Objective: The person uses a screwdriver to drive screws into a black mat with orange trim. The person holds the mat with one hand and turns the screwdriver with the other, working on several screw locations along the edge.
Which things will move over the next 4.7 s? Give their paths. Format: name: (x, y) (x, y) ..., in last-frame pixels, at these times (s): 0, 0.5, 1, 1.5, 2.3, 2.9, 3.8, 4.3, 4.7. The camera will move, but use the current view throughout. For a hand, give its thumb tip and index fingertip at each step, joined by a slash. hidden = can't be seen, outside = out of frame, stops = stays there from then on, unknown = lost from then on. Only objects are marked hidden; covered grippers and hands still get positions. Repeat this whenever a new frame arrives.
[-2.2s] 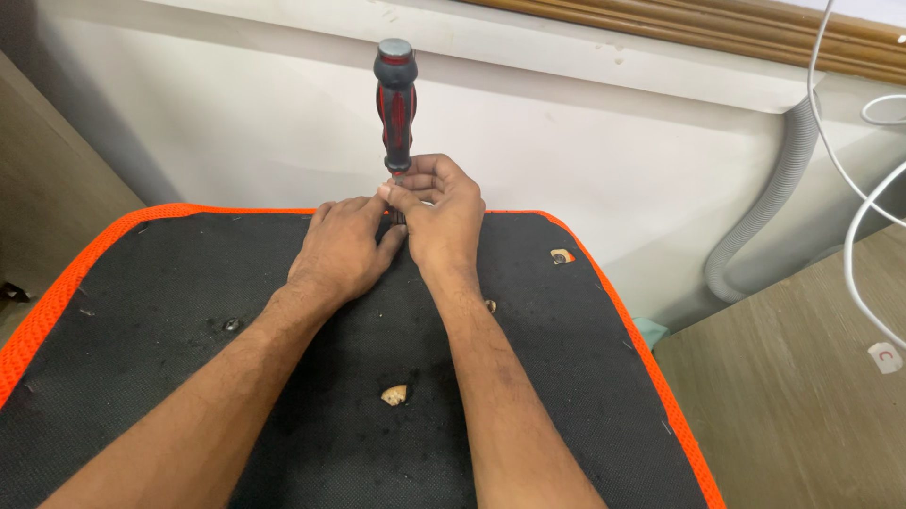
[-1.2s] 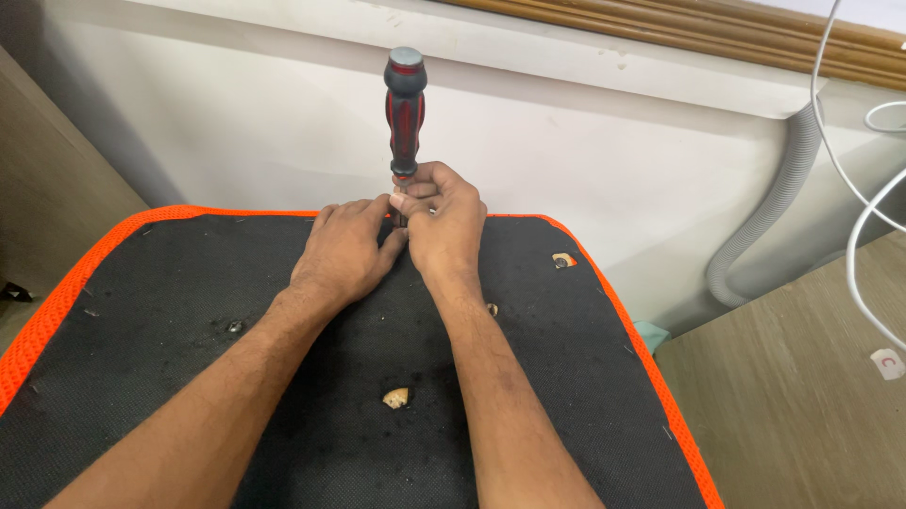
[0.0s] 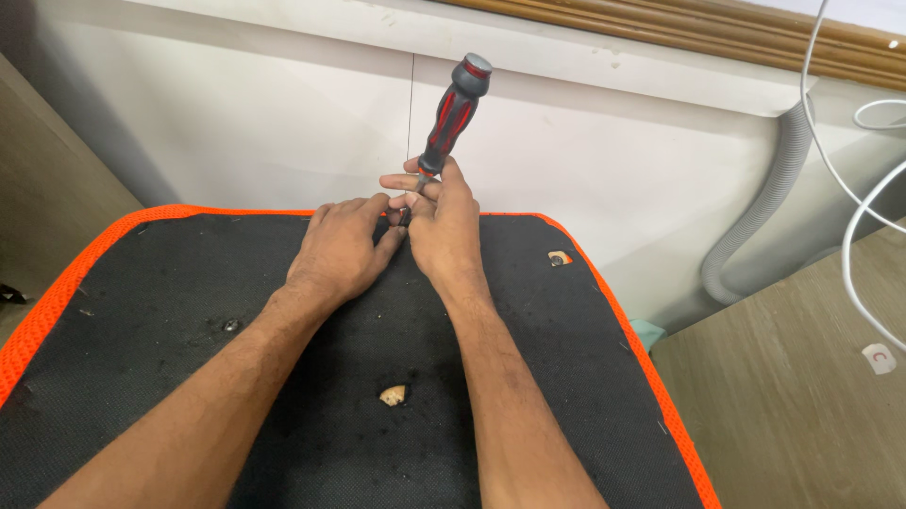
red and black screwdriver: (447, 130) (462, 143) (420, 122) (425, 124) (424, 124) (425, 128) (426, 124) (434, 134) (440, 133)
right hand: (415, 191)/(408, 166) (393, 171)/(426, 158) (394, 129)/(430, 96) (400, 129)/(431, 96) (409, 128)/(436, 94) (405, 140)/(436, 113) (414, 137)/(434, 86) (406, 154)/(442, 131) (403, 145)/(446, 118)

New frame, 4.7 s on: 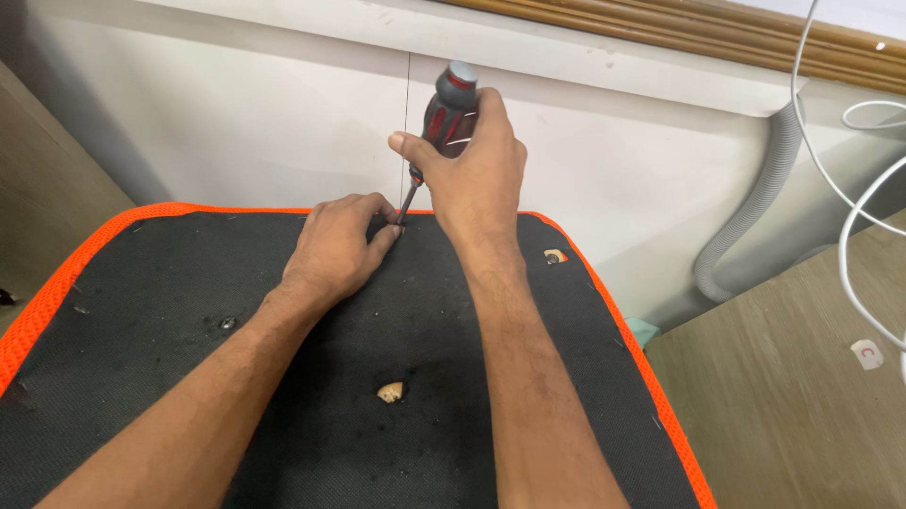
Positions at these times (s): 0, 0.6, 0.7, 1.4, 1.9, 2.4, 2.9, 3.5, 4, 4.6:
right hand: (400, 144)/(444, 118) (406, 156)/(435, 122) (400, 158)/(442, 118) (401, 148)/(446, 133) (410, 141)/(440, 122) (413, 138)/(439, 102) (395, 144)/(428, 123) (394, 136)/(427, 104) (399, 140)/(423, 119) (407, 137)/(436, 93)

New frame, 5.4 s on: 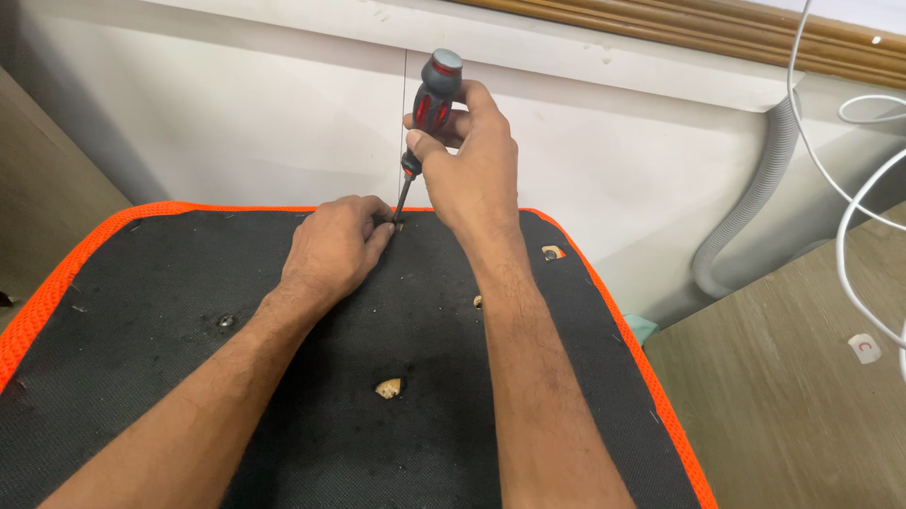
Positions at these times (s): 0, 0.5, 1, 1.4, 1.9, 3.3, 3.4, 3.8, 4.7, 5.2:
right hand: (409, 131)/(433, 96) (391, 136)/(424, 111) (396, 140)/(417, 121) (383, 137)/(424, 110) (403, 133)/(435, 121) (397, 142)/(425, 120) (400, 141)/(422, 112) (398, 141)/(420, 109) (393, 136)/(424, 103) (395, 145)/(422, 121)

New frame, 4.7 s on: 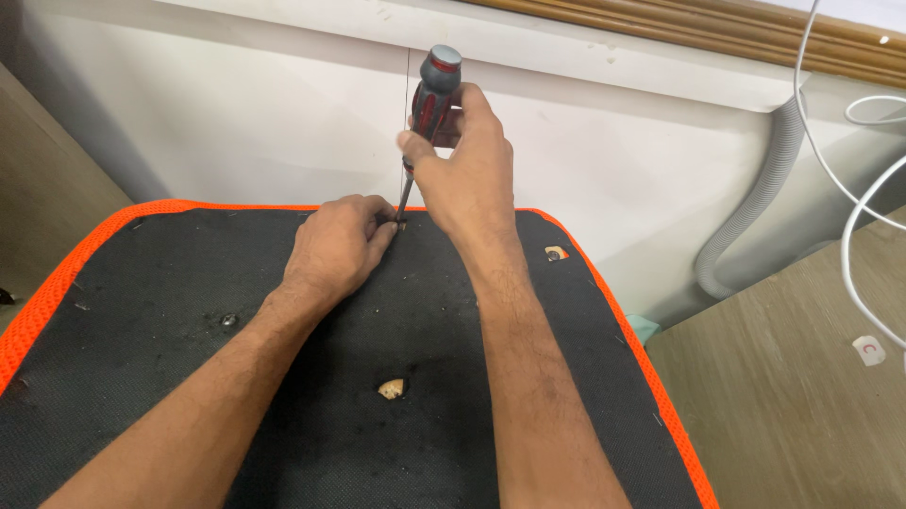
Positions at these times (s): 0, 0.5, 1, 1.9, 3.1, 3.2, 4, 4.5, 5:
red and black screwdriver: (426, 122) (427, 129) (421, 123) (422, 122) (443, 133) (442, 131) (424, 128) stops
left hand: (392, 230)/(386, 221) (393, 230)/(386, 220) (392, 231)/(385, 221) (397, 231)/(383, 231) (363, 226)/(392, 207) (346, 235)/(388, 218) (394, 234)/(388, 223) stops
right hand: (396, 134)/(428, 100) (398, 143)/(426, 119) (407, 141)/(428, 101) (398, 139)/(426, 103) (419, 144)/(452, 103) (412, 139)/(453, 114) (400, 144)/(425, 122) (403, 137)/(425, 104) (400, 145)/(425, 124)

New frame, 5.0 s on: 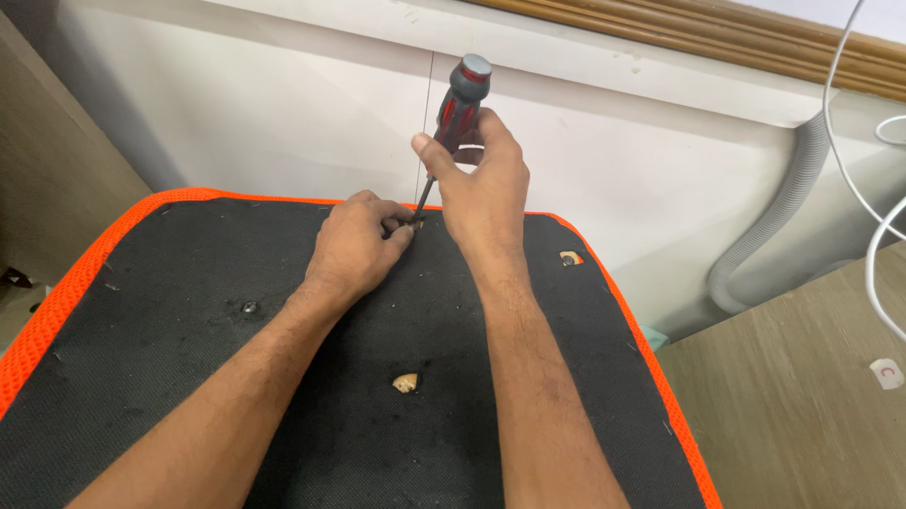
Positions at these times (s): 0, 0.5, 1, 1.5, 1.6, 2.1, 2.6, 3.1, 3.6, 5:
right hand: (422, 147)/(447, 127) (429, 145)/(447, 123) (419, 139)/(447, 103) (418, 143)/(446, 123) (421, 146)/(442, 127) (428, 144)/(450, 102) (415, 148)/(441, 130) (419, 148)/(441, 125) (422, 143)/(443, 114) (417, 147)/(444, 128)

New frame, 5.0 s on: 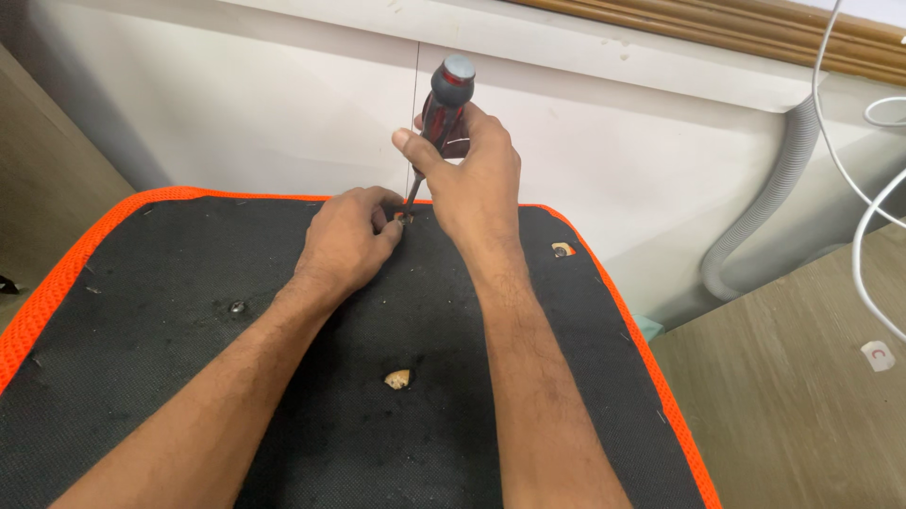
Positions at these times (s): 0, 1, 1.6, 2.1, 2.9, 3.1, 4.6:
right hand: (401, 139)/(429, 118) (414, 137)/(434, 109) (412, 135)/(437, 111) (410, 138)/(431, 113) (411, 138)/(428, 102) (398, 139)/(425, 115) (409, 136)/(443, 106)

